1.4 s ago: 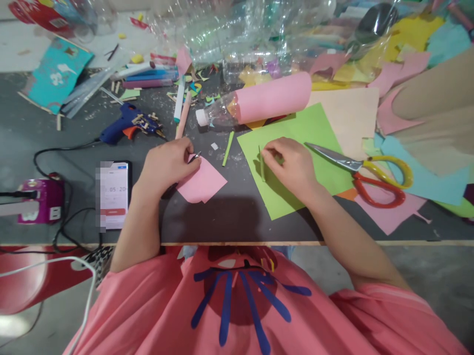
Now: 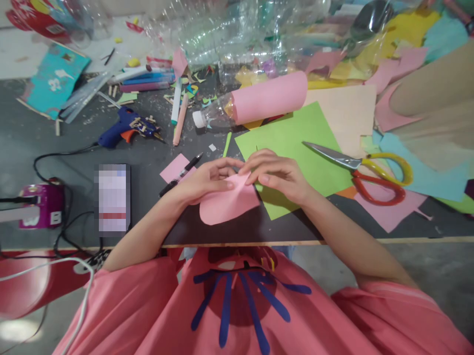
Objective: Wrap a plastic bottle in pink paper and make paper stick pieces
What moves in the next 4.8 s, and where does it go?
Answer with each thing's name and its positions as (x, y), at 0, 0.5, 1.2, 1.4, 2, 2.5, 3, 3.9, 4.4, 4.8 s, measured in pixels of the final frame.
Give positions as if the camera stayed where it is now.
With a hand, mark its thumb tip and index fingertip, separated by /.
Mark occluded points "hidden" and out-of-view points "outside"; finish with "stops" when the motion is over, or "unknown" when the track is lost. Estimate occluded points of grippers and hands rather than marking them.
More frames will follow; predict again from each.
pink rounded paper cutout: (230, 200) (245, 180) (269, 164) (289, 150) (299, 141) (296, 137) (292, 141) (290, 142) (287, 143) (283, 145)
blue hot glue gun: (129, 125) (129, 125) (129, 125) (129, 125) (133, 121) (190, 133) (196, 138) (199, 141) (198, 139) (195, 136)
left hand: (240, 187)/(243, 171) (240, 177)/(230, 166) (235, 173)/(230, 172) (166, 128)/(165, 127) (141, 136)/(122, 125) (196, 150)/(181, 132) (200, 156)/(187, 133) (196, 156)/(186, 135) (194, 155)/(186, 134) (192, 152)/(183, 132)
right hand: (254, 178)/(248, 185) (245, 171)/(252, 168) (247, 168)/(250, 193) (259, 153)/(265, 185) (270, 140)/(271, 173) (269, 139)/(268, 169) (263, 143)/(273, 175) (261, 145)/(272, 176) (258, 148)/(270, 178) (258, 151)/(270, 181)

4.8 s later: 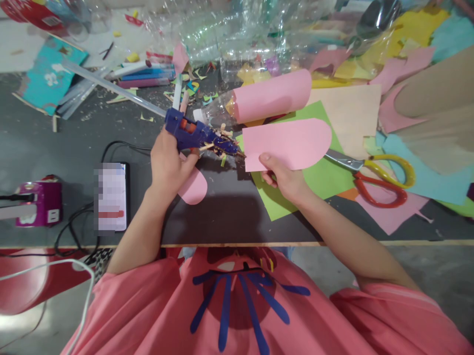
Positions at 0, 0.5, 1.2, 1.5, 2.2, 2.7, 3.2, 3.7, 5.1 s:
pink rounded paper cutout: (287, 146) (282, 148) (279, 151) (278, 150) (316, 127) (327, 120) (315, 125) (287, 145) (282, 152)
thin green paper stick: (264, 173) (264, 173) (264, 173) (264, 173) (264, 173) (264, 173) (259, 169) (226, 149) (229, 157)
blue hot glue gun: (196, 134) (188, 127) (181, 121) (165, 114) (129, 118) stops
left hand: (192, 151)/(183, 130) (187, 147)/(180, 125) (183, 143)/(173, 123) (178, 135)/(153, 113) (130, 127)/(107, 102) (252, 172)/(268, 172) (248, 168)/(249, 173) (235, 154)/(227, 152) (234, 153)/(229, 152)
right hand: (260, 151)/(271, 182) (253, 155)/(269, 185) (251, 157)/(267, 185) (252, 157)/(266, 185) (291, 121)/(290, 154) (305, 114)/(297, 148) (291, 119)/(287, 154) (261, 149)/(266, 179) (252, 157)/(262, 187)

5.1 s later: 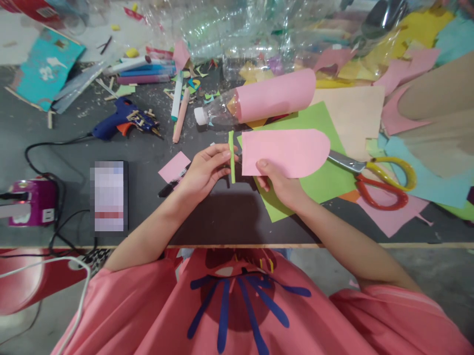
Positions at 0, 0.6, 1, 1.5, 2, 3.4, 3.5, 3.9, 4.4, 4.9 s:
pink rounded paper cutout: (285, 153) (281, 157) (280, 157) (279, 157) (278, 158) (277, 160) (275, 160) (263, 153) (246, 190) (247, 184)
thin green paper stick: (232, 158) (236, 160) (236, 160) (234, 161) (235, 161) (235, 161) (234, 161) (225, 156) (238, 170) (248, 167)
left hand: (235, 153)/(231, 152) (239, 158)/(231, 156) (237, 156)/(229, 155) (238, 157)/(227, 153) (241, 159)/(229, 153) (244, 163)/(226, 153) (243, 161)/(225, 152) (233, 152)/(217, 144) (247, 173)/(235, 154) (246, 174)/(243, 158)
right hand: (254, 157)/(264, 188) (251, 161)/(262, 190) (251, 161)/(263, 191) (251, 162)/(263, 191) (249, 163)/(263, 192) (248, 166)/(258, 193) (252, 171)/(257, 194) (277, 152)/(274, 155) (254, 176)/(250, 170) (256, 168)/(253, 168)

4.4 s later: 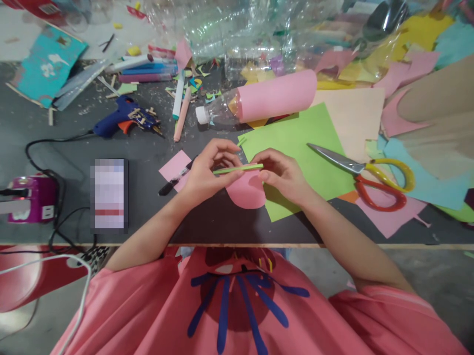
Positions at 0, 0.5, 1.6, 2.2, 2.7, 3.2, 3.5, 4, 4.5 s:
thin green paper stick: (238, 169) (248, 166) (248, 165) (252, 160) (251, 160) (251, 160) (249, 162) stops
left hand: (247, 173)/(236, 153) (247, 173)/(244, 158) (243, 168)/(243, 163) (245, 166)/(241, 159) (245, 166)/(240, 160) (244, 166)/(242, 157) (246, 169)/(245, 158) stops
right hand: (254, 175)/(251, 169) (256, 167)/(254, 167) (256, 166)/(257, 168) (261, 159)/(262, 162) (261, 159)/(263, 164) (261, 159)/(265, 164) (260, 161)/(263, 165) stops

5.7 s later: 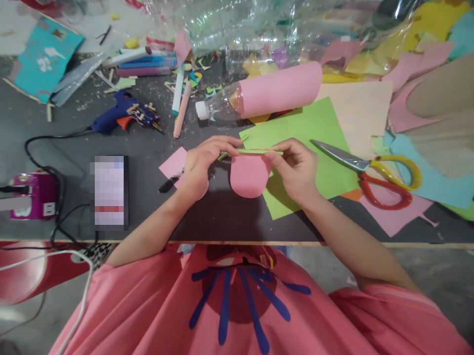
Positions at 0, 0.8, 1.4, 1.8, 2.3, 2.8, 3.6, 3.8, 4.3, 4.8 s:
pink rounded paper cutout: (250, 176) (246, 180) (246, 184) (246, 188) (266, 179) stops
pink rounded paper cutout: (174, 166) (174, 166) (174, 166) (174, 166) (174, 166) (188, 176) (173, 165) (178, 161) (278, 159) (313, 129)
thin green paper stick: (256, 152) (250, 160) (251, 162) (250, 163) (253, 161) stops
black pen: (171, 181) (171, 181) (171, 181) (171, 181) (171, 181) (171, 181) (201, 176) (224, 179) (230, 182) (230, 182)
left hand: (219, 146)/(237, 156) (229, 150)/(231, 137) (248, 166)/(254, 162) (248, 168)/(252, 162) (227, 153)/(220, 152) (179, 157)/(175, 152) (173, 145)/(155, 149) (167, 128)/(144, 138) (256, 165)/(232, 164) (136, 119)/(120, 95)
right hand: (266, 150)/(269, 156) (259, 162)/(259, 161) (252, 165)/(251, 164) (252, 162)/(252, 164) (266, 147)/(260, 148) (271, 142)/(265, 147) (272, 142)/(264, 147) (269, 146)/(261, 150) (261, 168)/(241, 176) (297, 129)/(281, 157)

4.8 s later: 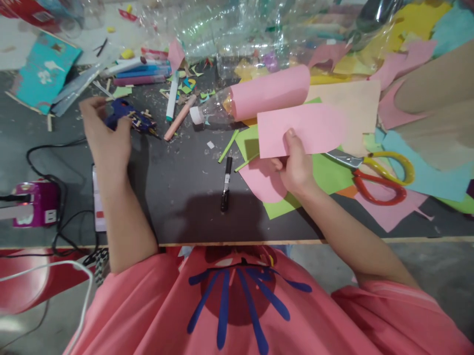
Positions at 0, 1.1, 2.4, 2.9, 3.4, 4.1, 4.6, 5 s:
pink rounded paper cutout: (300, 130) (295, 136) (288, 140) (280, 145) (277, 147) (276, 149) (278, 144) (279, 144)
blue hot glue gun: (127, 115) (188, 127) (194, 137) (186, 131) (176, 126) (168, 121) (127, 114) hidden
left hand: (133, 126)/(117, 104) (203, 145)/(190, 120) (202, 147)/(195, 118) (195, 145)/(190, 120) (184, 141)/(176, 126) (180, 137)/(166, 126) (152, 129)/(132, 112) unknown
right hand: (288, 130)/(275, 158) (264, 139)/(268, 171) (256, 148)/(268, 178) (251, 152)/(266, 182) (248, 156)/(268, 186) (247, 157)/(267, 186) (250, 155)/(266, 181) (250, 153)/(266, 181)

